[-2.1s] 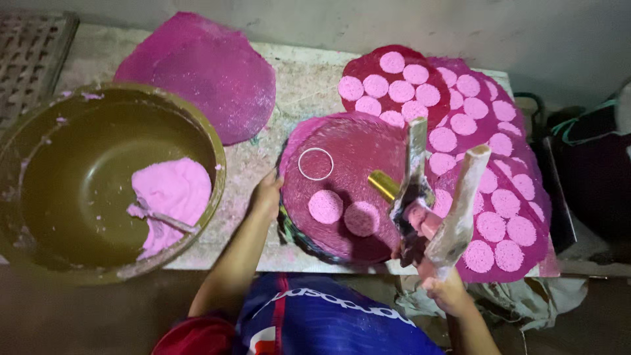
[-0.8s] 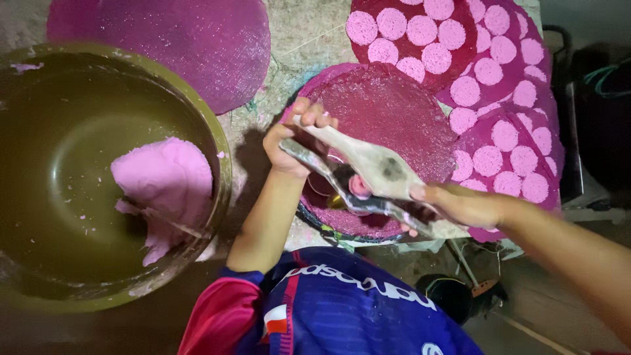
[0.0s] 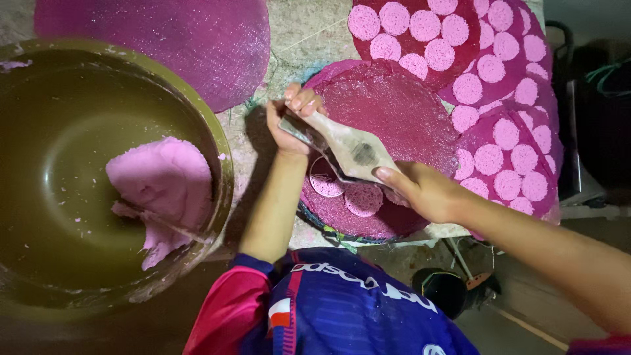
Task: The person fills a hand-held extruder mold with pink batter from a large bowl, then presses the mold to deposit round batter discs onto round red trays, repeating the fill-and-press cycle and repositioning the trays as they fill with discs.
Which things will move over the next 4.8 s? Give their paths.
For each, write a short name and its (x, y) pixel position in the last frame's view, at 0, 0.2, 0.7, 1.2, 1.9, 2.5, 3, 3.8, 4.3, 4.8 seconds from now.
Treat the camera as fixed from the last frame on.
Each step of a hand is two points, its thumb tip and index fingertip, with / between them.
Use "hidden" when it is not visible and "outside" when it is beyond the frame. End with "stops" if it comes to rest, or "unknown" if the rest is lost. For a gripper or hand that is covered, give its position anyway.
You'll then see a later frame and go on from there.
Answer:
extruder mold with dark handles and brass barrel: (340, 170) (327, 166) (335, 171) (328, 166) (432, 152) (365, 153) (340, 132) (344, 122) (334, 110) (423, 112)
white plunger with wooden handles: (360, 154) (347, 153) (356, 154) (353, 156) (472, 157) (386, 133) (351, 111) (356, 102) (347, 94) (449, 115)
thin white ring: (328, 177) (328, 177) (328, 177) (328, 177) (342, 151) (334, 131) stops
left hand: (268, 97)/(286, 98) (263, 86)/(273, 92) (272, 95)/(284, 98) (265, 87)/(288, 85) (342, 177)/(334, 120) (275, 60)/(321, 64) (248, 53)/(274, 68) (261, 46)/(279, 63) (247, 31)/(274, 44) (351, 153)/(324, 101)
right hand: (378, 170)/(389, 195) (367, 170)/(371, 187) (375, 171)/(384, 194) (374, 175)/(368, 180) (491, 194)/(431, 175) (407, 146)/(399, 178) (370, 121)/(384, 147) (372, 113)/(387, 137) (364, 109)/(376, 118) (474, 154)/(431, 148)

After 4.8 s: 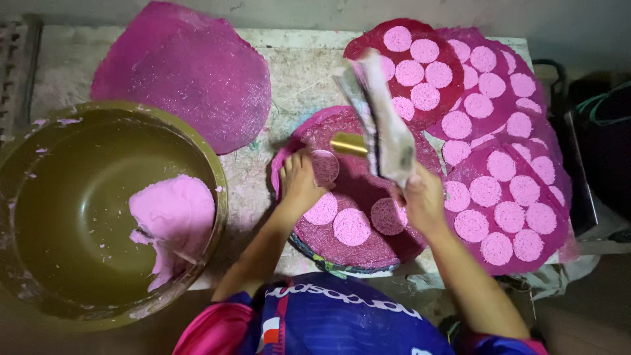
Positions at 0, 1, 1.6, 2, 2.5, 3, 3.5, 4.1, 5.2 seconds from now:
extruder mold with dark handles and brass barrel: (375, 146) (381, 332) (101, 334) (117, 284) outside outside outside outside (22, 274)
white plunger with wooden handles: (397, 148) (418, 350) outside (74, 298) outside outside outside outside (32, 217)
thin white ring: (321, 168) (367, 184) stops
batter-coated metal spatula: (170, 247) (170, 247) hidden hidden hidden (120, 207) (157, 282) (147, 282) (24, 285)
left hand: (333, 185)/(306, 141) (387, 338)/(394, 318) outside/(173, 347) (146, 311)/(156, 301) (30, 297)/(21, 281) outside outside outside (20, 265)/(21, 238)
right hand: (416, 180)/(391, 177) outside/(459, 314) (362, 352)/(371, 326) (154, 298)/(93, 307) (105, 267)/(82, 254) (136, 241)/(141, 236) (149, 292)/(162, 289) (129, 289)/(146, 283) (9, 321)/(0, 305)

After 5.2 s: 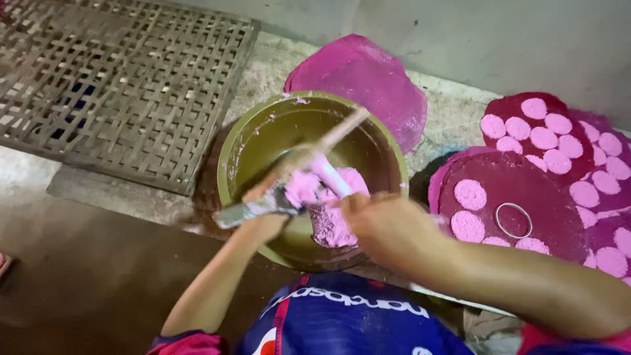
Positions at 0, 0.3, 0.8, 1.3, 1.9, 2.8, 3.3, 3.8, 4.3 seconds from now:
extruder mold with dark handles and brass barrel: (286, 199) (289, 194) (297, 191) (284, 181) (253, 166) (216, 143) (322, 221) (364, 254) (486, 239)
white plunger with wooden handles: (312, 158) (322, 159) (324, 153) (310, 129) (259, 116) (227, 97) (431, 200) (418, 272) (524, 257)
batter-coated metal spatula: (333, 202) (333, 188) (328, 189) (337, 165) (293, 149) (324, 213) (359, 213) (421, 212) hidden
left hand: (291, 191)/(292, 171) (310, 202)/(297, 165) (303, 181)/(301, 158) (299, 172)/(279, 128) (272, 157)/(257, 139) (247, 150)/(240, 133) (348, 256)/(357, 219) (357, 280)/(363, 256) (469, 242)/(467, 199)
right hand: (361, 220)/(355, 207) (371, 200)/(362, 189) (356, 208)/(349, 192) (394, 181)/(383, 168) (354, 186)/(337, 153) (345, 218)/(337, 205) (431, 204)/(426, 148) (406, 286)/(411, 257) (591, 334)/(522, 267)

